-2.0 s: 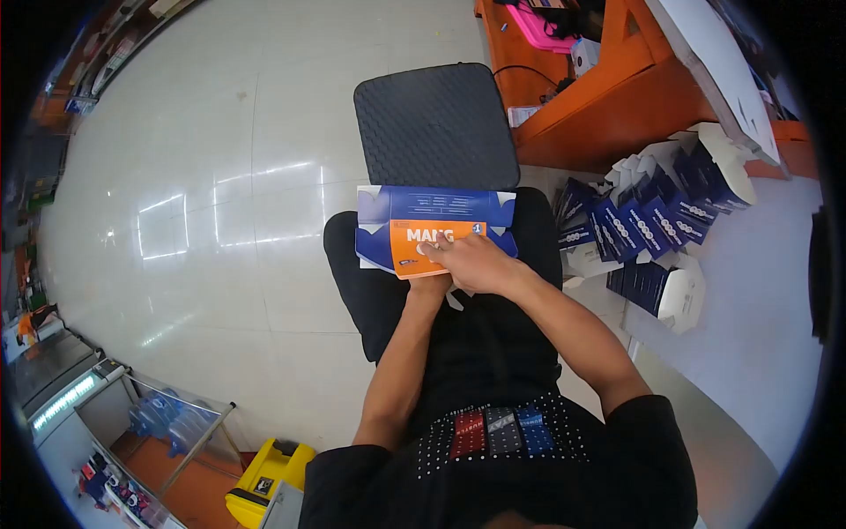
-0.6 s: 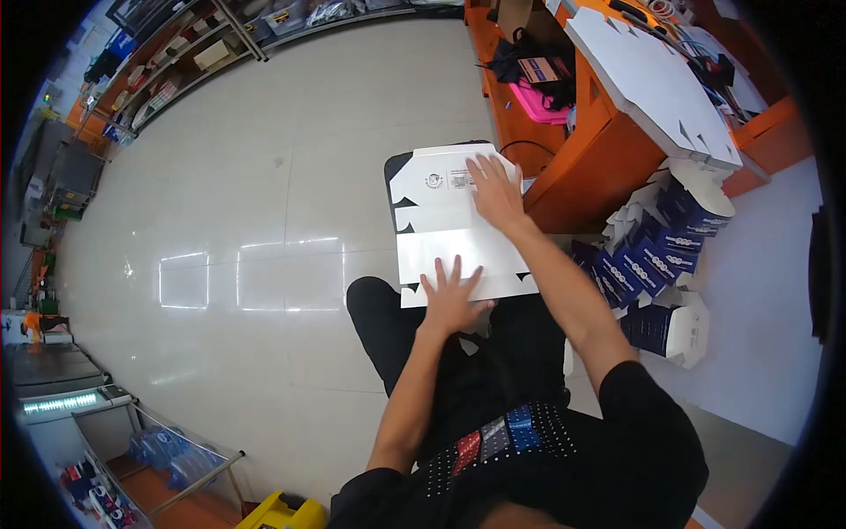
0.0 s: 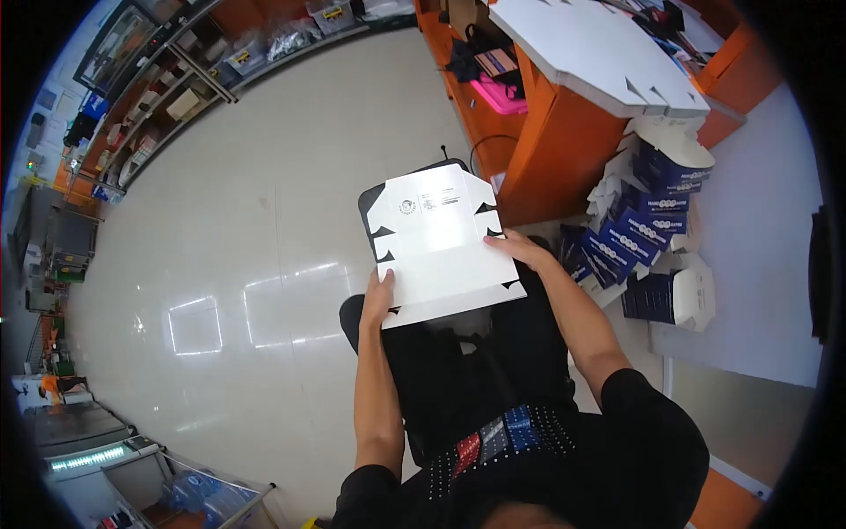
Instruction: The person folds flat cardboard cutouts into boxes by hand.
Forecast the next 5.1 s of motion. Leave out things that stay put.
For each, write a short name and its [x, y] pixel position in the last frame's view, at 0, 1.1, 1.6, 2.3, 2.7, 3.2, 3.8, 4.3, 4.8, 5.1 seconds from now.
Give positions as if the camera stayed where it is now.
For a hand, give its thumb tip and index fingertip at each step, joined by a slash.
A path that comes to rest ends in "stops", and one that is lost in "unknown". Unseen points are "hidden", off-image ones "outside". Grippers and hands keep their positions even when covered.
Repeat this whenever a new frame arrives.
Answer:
stack of flat white cardboard cutouts: [443, 245] [445, 265] stops
blue and orange cardboard box: [443, 242] [444, 265] [445, 265] [440, 257] [443, 258] [444, 255] [441, 252] [443, 250] [446, 251] [450, 254]
left hand: [390, 271]/[380, 264] [418, 322]/[387, 286] [414, 321]/[376, 289] [416, 307]/[402, 291] [449, 299]/[418, 279] [464, 314]/[424, 279] [461, 312]/[426, 279] [465, 311]/[426, 278] [459, 302]/[427, 277] [408, 296]/[400, 292]
right hand: [485, 240]/[487, 237] [496, 284]/[504, 238] [493, 285]/[495, 239] [486, 277]/[505, 246] [488, 276]/[506, 245] [498, 271]/[505, 255] [478, 271]/[485, 257] [482, 273]/[490, 252] [485, 266]/[491, 260] [504, 264]/[508, 261]

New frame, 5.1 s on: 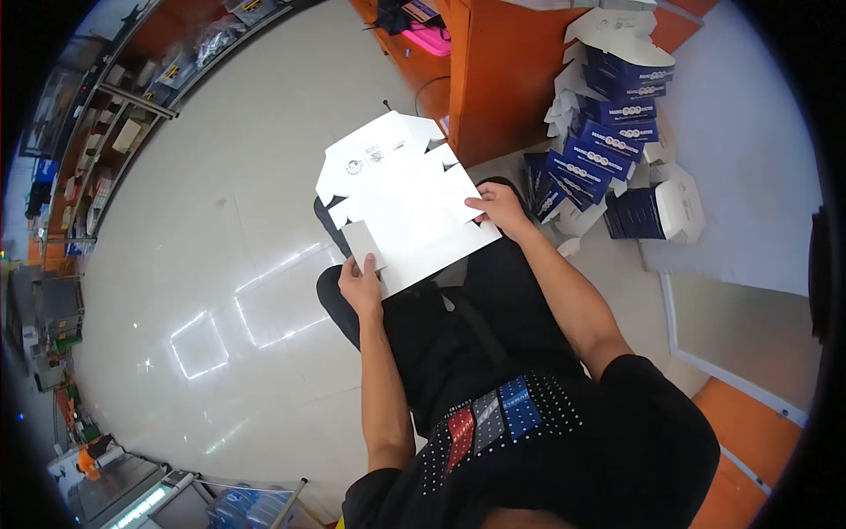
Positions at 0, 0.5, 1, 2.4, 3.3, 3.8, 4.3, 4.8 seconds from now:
blue and orange cardboard box: [403, 204] [395, 203] [384, 181] [416, 246] [406, 220] [348, 228] [323, 281] [348, 301]
left hand: [370, 256]/[362, 255] [368, 262]/[358, 263] [325, 283]/[334, 276] [383, 293]/[377, 298] [418, 256]/[387, 235] [395, 284]/[375, 247] [363, 315]/[363, 276] [407, 317]/[401, 280]
right hand: [463, 201]/[467, 197] [454, 267]/[443, 244] [447, 212]/[434, 205] [461, 257]/[500, 278] [473, 281]/[448, 256] [465, 315]/[444, 314] [455, 311]/[421, 301] [454, 316]/[432, 294]

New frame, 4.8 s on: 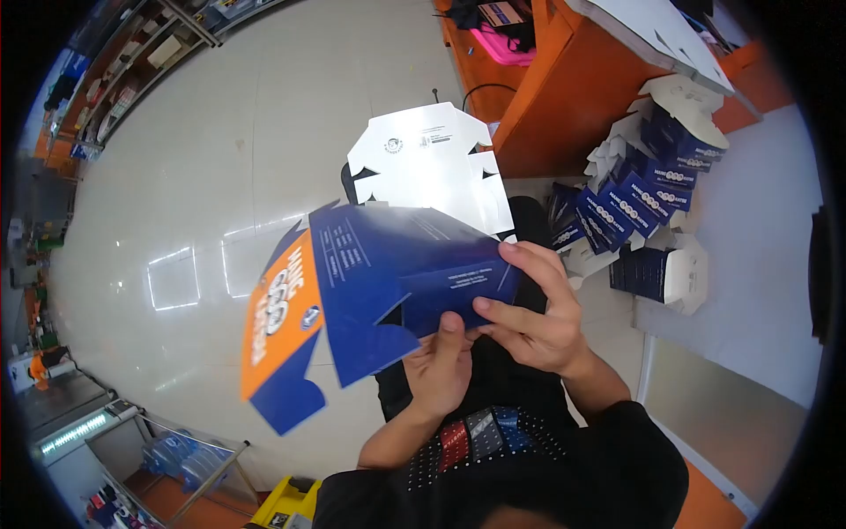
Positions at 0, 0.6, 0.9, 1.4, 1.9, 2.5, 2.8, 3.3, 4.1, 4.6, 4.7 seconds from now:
blue and orange cardboard box: [377, 284] [409, 276] [407, 244] [415, 291] [415, 300] [415, 308] [433, 308] [424, 300] [492, 253] [504, 245] [505, 246]
left hand: [439, 319]/[442, 277] [471, 293]/[467, 281] [494, 293]/[491, 282] [467, 283]/[463, 267] [465, 286]/[470, 278] [437, 298]/[455, 278] [433, 299]/[453, 269] [471, 305]/[462, 264] [414, 288]/[425, 237] [430, 312]/[452, 271] [433, 311]/[457, 280]
right hand: [482, 329]/[475, 302] [489, 308]/[473, 294] [486, 307]/[473, 287] [489, 300]/[483, 287] [475, 307]/[477, 298] [486, 306]/[483, 296] [478, 318]/[490, 297] [489, 299]/[496, 270] [495, 275]/[503, 283] [490, 240]/[478, 225] [494, 238]/[483, 224]

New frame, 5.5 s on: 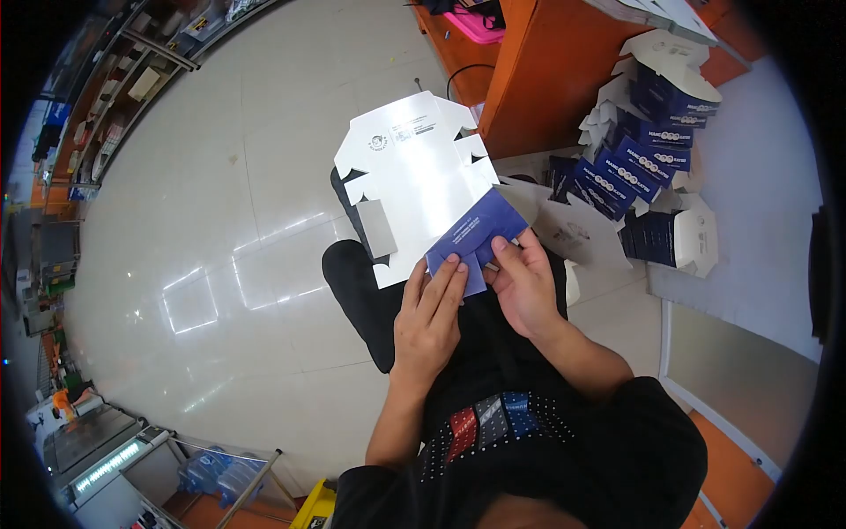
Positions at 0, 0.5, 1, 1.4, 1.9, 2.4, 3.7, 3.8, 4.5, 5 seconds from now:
blue and orange cardboard box: [509, 238] [504, 245] [521, 236] [506, 241] [495, 255] [457, 259] [592, 288] stops
blue and orange cardboard box: [414, 183] [414, 183] [414, 183] [414, 183] [414, 183] [414, 183] [422, 187] [422, 184] [423, 204] [412, 186]
left hand: [449, 293]/[463, 265] [482, 290]/[452, 234] [482, 268]/[460, 227] [470, 270]/[447, 233] [472, 277]/[450, 239] [443, 261]/[424, 232] [419, 276]/[417, 254] [418, 276]/[415, 254] [409, 295]/[413, 281] [383, 246]/[353, 225]
right hand: [500, 237]/[491, 217] [494, 257]/[494, 249] [507, 239]/[520, 200] [494, 255]/[490, 242] [505, 259]/[504, 250] [506, 322]/[504, 282] [525, 238]/[527, 220] [504, 245]/[506, 221] [503, 226]/[497, 215] [490, 221]/[483, 194]

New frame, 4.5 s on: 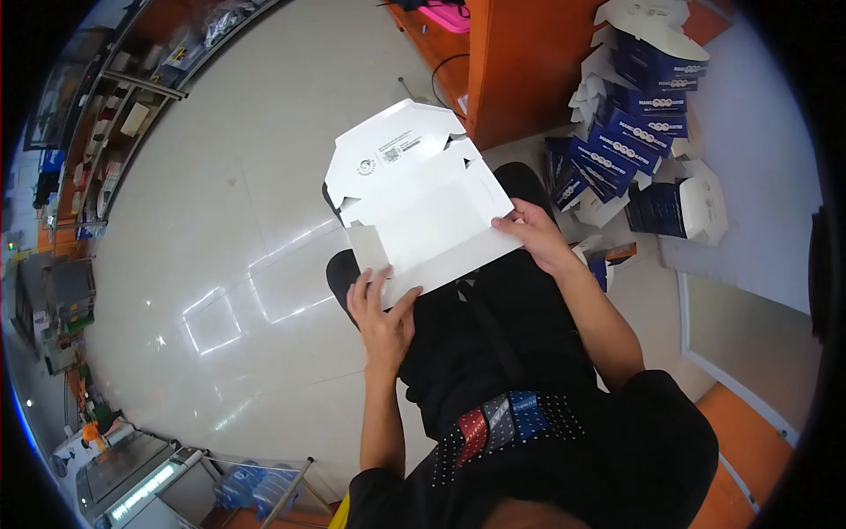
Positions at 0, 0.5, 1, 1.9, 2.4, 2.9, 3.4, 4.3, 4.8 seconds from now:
blue and orange cardboard box: [416, 205] [404, 188] [410, 190] [411, 173] [404, 224] [366, 242] [366, 259] [408, 290] [408, 282]
left hand: [408, 300]/[409, 286] [378, 253]/[347, 236] [433, 238]/[411, 225] [429, 195]/[426, 183] [386, 239]/[413, 213] [412, 269]/[442, 248] [498, 287]/[483, 260] [452, 274]/[446, 252] [430, 281]/[438, 249]
right hand: [495, 219]/[489, 208] [481, 216]/[471, 190] [483, 232]/[472, 213] [488, 264]/[508, 234] [497, 281]/[482, 271] [492, 280]/[471, 268] [474, 304]/[454, 280] [461, 292]/[448, 271] [456, 300]/[443, 275]

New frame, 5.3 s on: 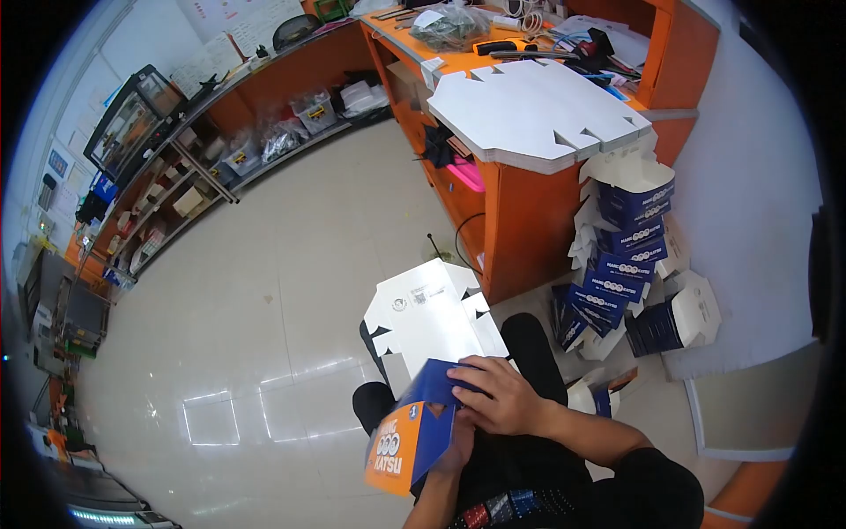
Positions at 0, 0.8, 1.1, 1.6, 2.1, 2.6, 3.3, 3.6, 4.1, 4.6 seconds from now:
blue and orange cardboard box: [423, 413] [466, 358] [471, 355] [487, 347] [487, 353] [489, 359] [496, 362] [501, 358] [511, 355] [527, 369]
left hand: [426, 408]/[443, 380] [460, 393]/[425, 374] [431, 394]/[358, 400] [437, 403]/[441, 366] [440, 412]/[443, 384] [456, 401]/[462, 381] [477, 379]/[460, 356] [482, 377]/[468, 355] [480, 378]/[465, 359] [482, 380]/[468, 362]
right hand: [459, 412]/[457, 393] [536, 333]/[530, 319] [553, 337]/[541, 324] [489, 377]/[483, 367] [471, 353]/[463, 341] [478, 363]/[474, 352] [494, 372]/[496, 356] [510, 363]/[519, 327] [514, 369]/[509, 363] [498, 387]/[497, 374]

